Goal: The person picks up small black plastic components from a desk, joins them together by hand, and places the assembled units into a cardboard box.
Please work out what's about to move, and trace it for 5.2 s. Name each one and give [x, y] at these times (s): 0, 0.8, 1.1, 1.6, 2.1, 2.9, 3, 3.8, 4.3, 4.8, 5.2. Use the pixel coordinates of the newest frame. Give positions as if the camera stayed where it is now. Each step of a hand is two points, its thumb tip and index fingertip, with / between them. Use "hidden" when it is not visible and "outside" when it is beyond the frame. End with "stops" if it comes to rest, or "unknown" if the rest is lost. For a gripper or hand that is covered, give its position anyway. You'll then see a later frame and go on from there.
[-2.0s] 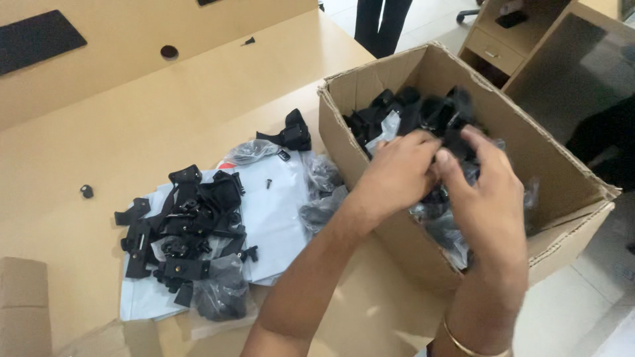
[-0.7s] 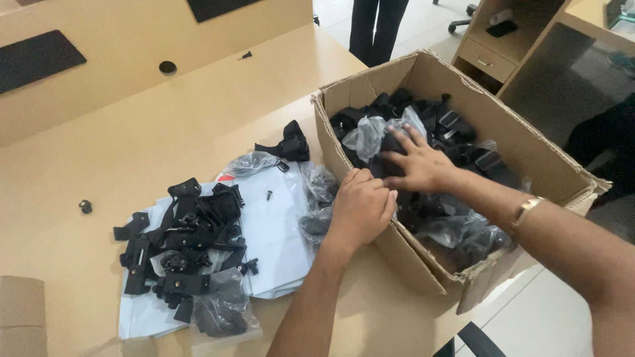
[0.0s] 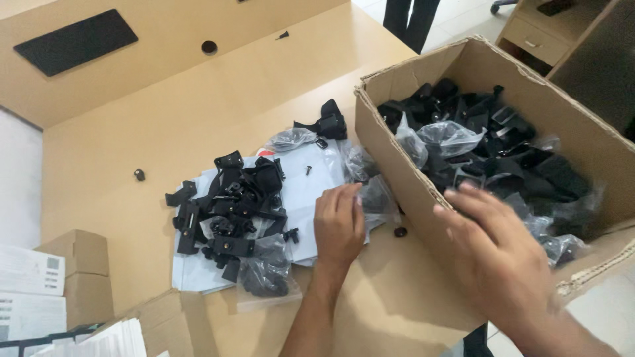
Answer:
clear bag of black straps: [375, 198] [381, 196] [375, 202] [376, 194] [366, 190] [362, 192] [362, 194] [366, 197] [368, 201] [383, 207] [374, 222]
clear bags of small parts: [358, 164] [361, 165] [359, 177] [334, 203] [312, 202] [311, 198] [314, 198] stops
left hand: [360, 200]/[360, 183] [370, 194]/[368, 170] [352, 192]/[355, 178] [308, 197]/[306, 194] [291, 192]/[287, 184] [287, 189]/[285, 185] [288, 189]/[286, 185] [343, 223]/[339, 214] [362, 238]/[360, 230] [367, 252]/[355, 237] [333, 252]/[355, 231]
right hand: [452, 236]/[443, 208] [370, 238]/[374, 204] [364, 239]/[376, 195] [388, 216]/[386, 203] [371, 214]/[365, 203] [356, 208]/[366, 187] [356, 209]/[367, 187] [364, 210]/[371, 189] [374, 214]/[376, 194] [378, 226]/[383, 212] [359, 249]/[366, 227]

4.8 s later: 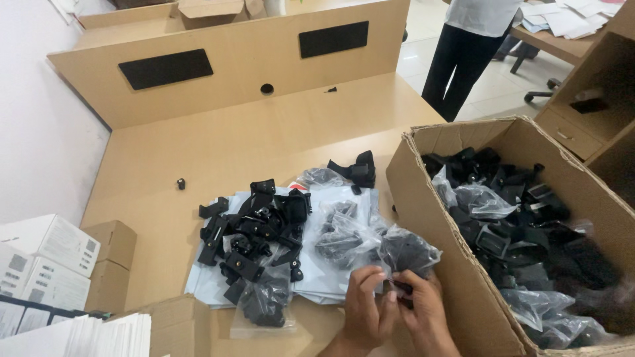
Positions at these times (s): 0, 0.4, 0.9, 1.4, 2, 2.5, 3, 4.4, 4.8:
clear bag of black straps: [407, 253] [397, 266] [416, 274] [562, 213] [521, 266] stops
clear bags of small parts: [343, 238] [343, 238] [343, 238] [343, 238] [343, 238] [344, 235] [359, 234] [542, 202] [489, 206]
left hand: [389, 293]/[379, 275] [354, 288]/[377, 272] [378, 282]/[398, 273] [490, 171]/[507, 176] [310, 231]/[318, 222] [339, 247]/[329, 222] [348, 214]/[343, 197] [496, 187]/[484, 170] [417, 218]/[423, 208]
right hand: [399, 273]/[405, 259] [382, 287]/[391, 267] [400, 292]/[414, 270] [551, 227]/[574, 212] [352, 253]/[370, 219] [336, 263]/[339, 242] [342, 257]/[358, 236] [522, 195]/[575, 187] [437, 215]/[466, 195]

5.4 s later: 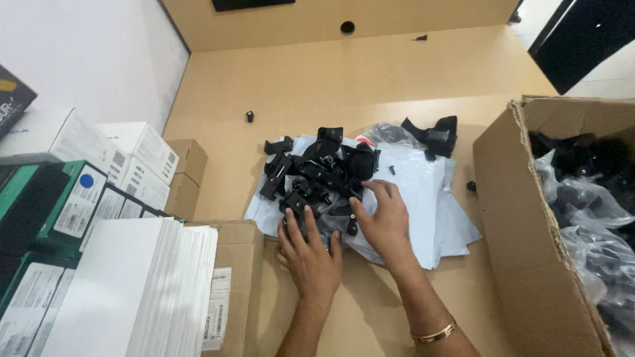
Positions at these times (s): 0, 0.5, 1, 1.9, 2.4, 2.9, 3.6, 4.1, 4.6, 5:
zip bag with black strap: [322, 226] [325, 242] [324, 277] [350, 300] stops
black phone clamp: [297, 202] [297, 202] [306, 243] [321, 249] [320, 220] [478, 218] [589, 229] [572, 231] hidden hidden
black phone clamp with mount: hidden [342, 215] [343, 220] [368, 239] [388, 243] [500, 254] [626, 234] hidden hidden hidden
left hand: [335, 234]/[308, 209] [336, 242]/[315, 222] [324, 280]/[305, 255] [320, 262]/[309, 244] [323, 233]/[324, 229] [484, 240]/[488, 231] [564, 216]/[571, 208] [322, 210]/[324, 203] [327, 191]/[326, 183] [333, 193]/[333, 186]
right hand: [355, 201]/[365, 184] [369, 205]/[365, 199] [333, 250]/[330, 224] [383, 240]/[393, 247] [410, 242]/[401, 226] [505, 251]/[510, 234] [590, 222]/outside [391, 189]/[396, 170] [372, 176]/[384, 164] [388, 171]/[387, 165]

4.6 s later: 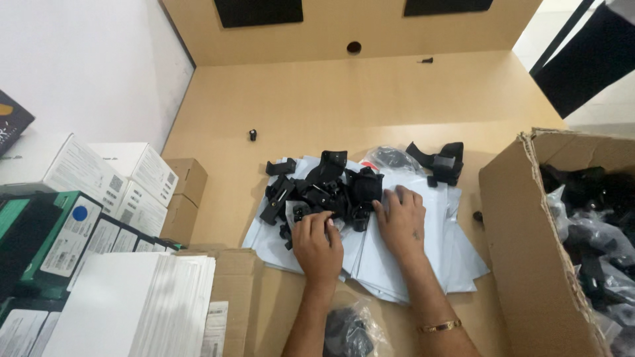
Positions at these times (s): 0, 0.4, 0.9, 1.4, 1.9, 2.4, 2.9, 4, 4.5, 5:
small black screw: [392, 202] [391, 198] [395, 213] [391, 221] [334, 236] [323, 237] [374, 246] hidden hidden hidden
black strap with mount: [365, 188] [365, 188] [365, 188] [365, 188] [367, 191] [368, 195] [420, 216] hidden hidden hidden
handful of black clamps and parts: hidden hidden hidden hidden hidden hidden hidden [310, 207] [309, 216] [287, 221]
left hand: [328, 221]/[327, 212] [334, 222]/[335, 215] [350, 221]/[346, 213] [304, 213]/[309, 198] [316, 217]/[328, 223] [309, 217]/[316, 222] [370, 225]/[379, 218] [329, 210]/[332, 198] [332, 225]/[311, 208] [294, 216]/[285, 217]
right hand: [374, 204]/[386, 191] [390, 199]/[389, 193] [410, 197]/[395, 198] [416, 196]/[396, 198] [376, 203]/[384, 186] [371, 220]/[368, 207] [447, 212]/[452, 196] [363, 226]/[369, 201] [341, 238]/[326, 203] [349, 227]/[345, 209]

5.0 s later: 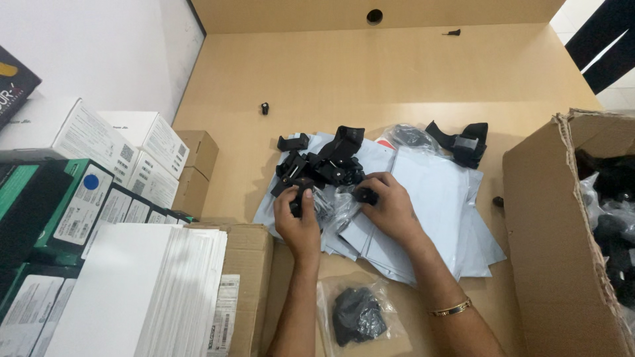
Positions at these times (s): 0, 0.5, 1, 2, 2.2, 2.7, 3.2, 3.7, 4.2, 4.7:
handful of black clamps and parts: [301, 196] [303, 199] [337, 199] [532, 201] [568, 205] outside hidden hidden hidden hidden
small clear bag of knobs: [335, 208] [335, 208] [335, 208] [335, 208] [335, 208] [335, 208] [335, 208] [335, 208] [352, 200] [412, 188]
left hand: [308, 192]/[299, 193] [285, 184]/[298, 183] [320, 189]/[331, 188] [485, 150]/[500, 139] [513, 147]/[530, 141] outside [492, 183]/[490, 167] [325, 216]/[297, 192] [323, 217]/[319, 206] [326, 222]/[324, 210]
right hand: [364, 206]/[361, 187] [375, 195]/[372, 169] [382, 189]/[352, 190] [569, 201]/[533, 170] [601, 206]/[568, 169] outside [516, 180]/[510, 165] [327, 218]/[336, 176] [341, 206]/[351, 191] [421, 164]/[400, 171]

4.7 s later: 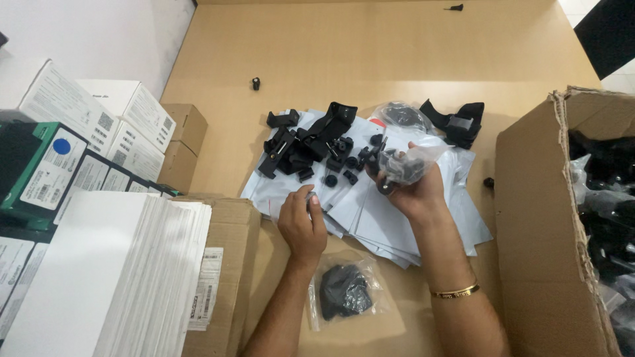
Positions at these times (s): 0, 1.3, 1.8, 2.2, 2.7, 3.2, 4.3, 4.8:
small clear bag of knobs: [402, 167] [478, 182] outside [613, 207] stops
black phone clamp: [277, 154] [277, 154] [277, 154] [286, 143] [279, 147] [350, 172] [342, 167] [343, 172]
left hand: [313, 197]/[312, 185] [465, 186]/[469, 147] outside [292, 175]/[270, 141] [277, 162]/[261, 146] [321, 154]/[338, 170] [351, 169]/[330, 157] [353, 171]/[332, 160]
right hand: [413, 143]/[392, 149] [508, 194]/[510, 158] outside [494, 183]/[532, 155] [405, 170]/[425, 135] [378, 173]/[370, 157] [374, 162]/[371, 149] [372, 171]/[371, 160]

